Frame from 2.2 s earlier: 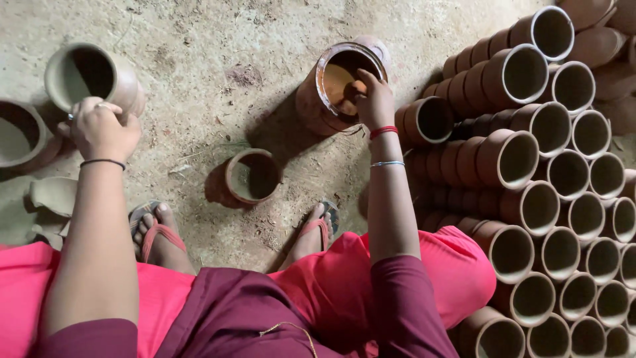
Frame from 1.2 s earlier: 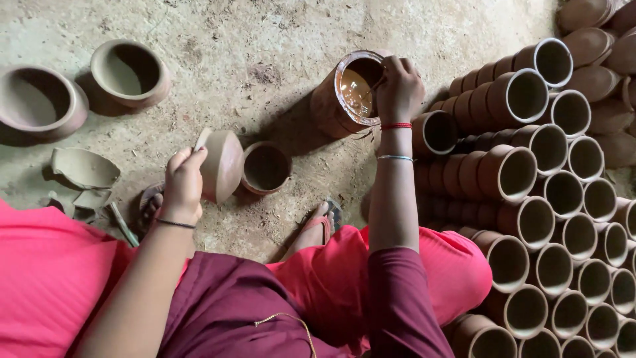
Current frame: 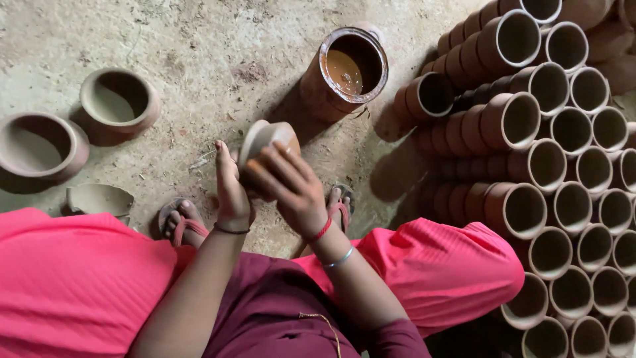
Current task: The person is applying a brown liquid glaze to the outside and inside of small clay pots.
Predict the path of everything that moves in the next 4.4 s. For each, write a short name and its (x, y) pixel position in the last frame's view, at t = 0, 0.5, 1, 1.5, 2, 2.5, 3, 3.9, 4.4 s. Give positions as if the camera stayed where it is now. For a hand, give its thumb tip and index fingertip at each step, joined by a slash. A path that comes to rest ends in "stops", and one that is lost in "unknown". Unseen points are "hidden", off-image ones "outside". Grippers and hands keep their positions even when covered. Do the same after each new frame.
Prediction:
small clay pot: (268, 154) (255, 154) (264, 164) (265, 167) (274, 172) (272, 186) (275, 181) (274, 151) (270, 146)
small glaze-soaked sponge: (257, 171) (266, 156) (279, 161) (294, 160) (308, 151) (299, 159) (307, 156) (311, 174) (300, 153)
left hand: (214, 146)/(253, 137) (221, 139)/(242, 132) (229, 141)/(266, 144) (239, 147)/(241, 170) (260, 168)/(258, 181) (238, 148)/(276, 177) (244, 147)/(281, 177) (225, 156)/(278, 134) (260, 179)/(283, 140)
right hand: (284, 174)/(267, 155) (290, 173)/(270, 150) (295, 178)/(277, 162) (296, 171)/(288, 148) (308, 166)/(305, 141) (301, 162)/(293, 151) (311, 162)/(305, 148) (307, 183)/(298, 171) (304, 161)/(296, 149)

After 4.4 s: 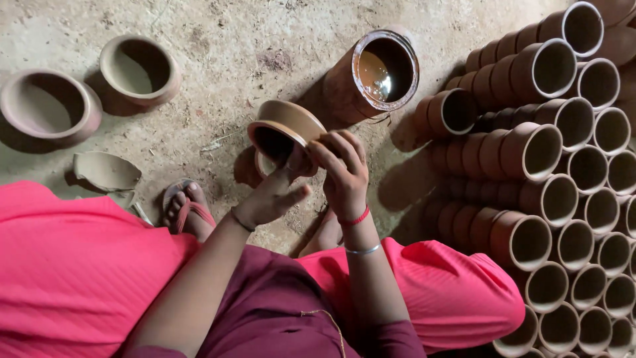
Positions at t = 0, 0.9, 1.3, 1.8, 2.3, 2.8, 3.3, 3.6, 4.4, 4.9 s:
small clay pot: (286, 136) (291, 134) (284, 137) (282, 130) (273, 153) (286, 154) (278, 142) stops
small glaze-soaked sponge: (317, 148) (318, 148) (310, 153) (332, 166) (319, 163) (334, 154) (285, 183) (318, 138) (269, 146) (311, 157)
left hand: (274, 169)/(298, 132) (287, 164)/(305, 133) (240, 138)/(293, 118) (218, 129)/(276, 108) (268, 123)/(289, 127) (274, 113)/(284, 117) (229, 99)/(234, 105) (265, 117)/(255, 118) (263, 115)/(255, 120) (258, 108)/(256, 117)
right hand: (319, 156)/(314, 144) (320, 154)/(317, 143) (315, 160)/(308, 147) (333, 172)/(334, 154) (320, 167)/(319, 155) (329, 155)/(337, 147) (294, 189)/(280, 183) (328, 145)/(319, 131) (273, 162)/(269, 133) (319, 165)/(303, 158)

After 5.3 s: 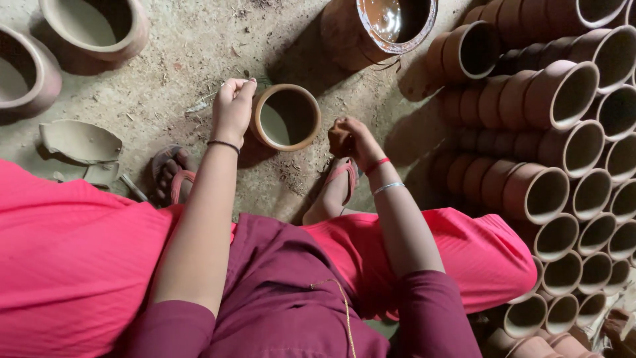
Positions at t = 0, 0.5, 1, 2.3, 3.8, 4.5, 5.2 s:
small clay pot: (285, 117) (303, 114) (461, 55) (511, 32) (564, 58) stops
small clay pot: (94, 22) (94, 22) (94, 22) (94, 22) (316, 105) (339, 111) (345, 113)
small glaze-soaked sponge: (339, 137) (326, 129) (440, 105) (456, 61) (356, 101) (363, 89) (386, 86)
left hand: (253, 81)/(253, 89) (245, 89)/(247, 94) (249, 100)/(247, 104) (216, 71)/(211, 66) (260, 89)/(281, 76) (289, 90)/(309, 83) (281, 85)/(303, 74)
right hand: (340, 121)/(334, 118) (317, 121)/(316, 133) (443, 82)/(440, 95) (485, 36)/(466, 44) (368, 114)/(369, 75) (370, 109)/(364, 85) (392, 86)/(392, 55)

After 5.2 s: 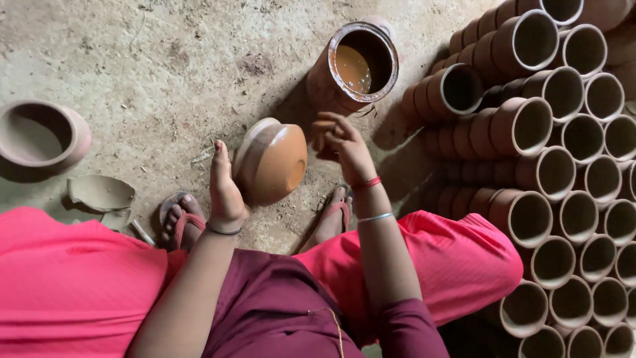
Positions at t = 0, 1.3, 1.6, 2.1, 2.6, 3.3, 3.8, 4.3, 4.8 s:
small clay pot: (271, 162) (261, 171) (263, 169) (263, 168) (262, 169) (254, 147) (273, 152) (268, 146) (265, 142)
small glaze-soaked sponge: (323, 134) (381, 64) (373, 78) (376, 62) (377, 56) (298, 124) (328, 109) (296, 168) (293, 152)
left hand: (215, 144)/(243, 132) (236, 151)/(249, 137) (240, 150)/(247, 137) (240, 149)/(249, 137) (237, 151)/(247, 139) (213, 142)/(234, 128) (225, 144)/(248, 130) (218, 146)/(242, 130) (217, 144)/(238, 122)
right hand: (328, 133)/(323, 109) (380, 63)/(387, 51) (366, 76)/(371, 63) (380, 62)/(374, 63) (381, 59)/(376, 57) (307, 132)/(296, 112) (326, 132)/(333, 95) (312, 171)/(296, 159) (304, 165)/(300, 140)

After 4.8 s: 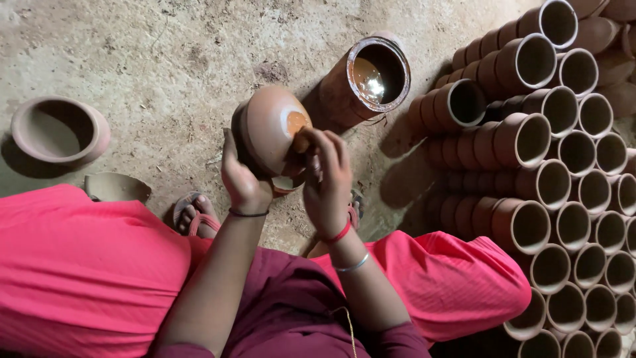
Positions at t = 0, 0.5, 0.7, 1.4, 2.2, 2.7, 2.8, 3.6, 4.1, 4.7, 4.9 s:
small clay pot: (273, 130) (275, 135) (271, 133) (280, 140) (294, 145) (294, 159) (298, 171) (296, 146) (288, 133) (290, 137) (294, 146)
small glaze-soaked sponge: (303, 142) (312, 126) (295, 152) (290, 165) (298, 175) (299, 173) (323, 162) (321, 136) (313, 132) (315, 142) (325, 165)
left hand: (224, 130)/(246, 108) (227, 133)/(251, 117) (224, 134)/(249, 117) (229, 135)/(256, 118) (247, 136)/(280, 126) (274, 154)/(299, 156) (271, 152)/(297, 159) (269, 158)/(318, 146) (307, 187)/(305, 140) (266, 156)/(296, 128) (254, 145)/(298, 124)
right hand: (313, 157)/(311, 131) (329, 137)/(314, 111) (314, 166)/(297, 140) (302, 180)/(284, 169) (303, 192)/(290, 180) (318, 185)/(296, 171) (331, 166)/(318, 152) (327, 148)/(322, 126) (320, 142)/(314, 127) (320, 152)/(312, 136) (325, 167)/(321, 158)

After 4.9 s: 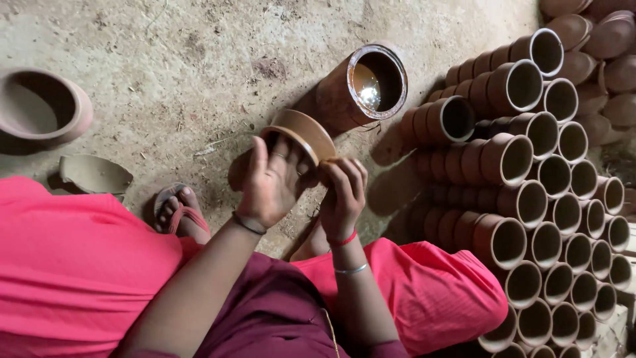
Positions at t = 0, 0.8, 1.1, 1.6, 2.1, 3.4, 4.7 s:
small clay pot: (297, 146) (301, 152) (296, 151) (287, 145) (274, 157) (268, 154) (268, 154)
small glaze-soaked sponge: (328, 169) (333, 176) (309, 154) (320, 172) (310, 174) (304, 140) (321, 169)
left hand: (257, 140)/(302, 123) (263, 143)/(302, 130) (272, 151)/(302, 140) (226, 134)/(287, 123) (250, 126)/(276, 136) (211, 119)/(236, 124) (207, 112)/(233, 117)
right hand: (327, 171)/(326, 163) (332, 175)/(331, 165) (314, 165)/(313, 148) (325, 176)/(321, 163) (309, 172)/(308, 164) (317, 155)/(299, 137) (317, 173)/(316, 166)

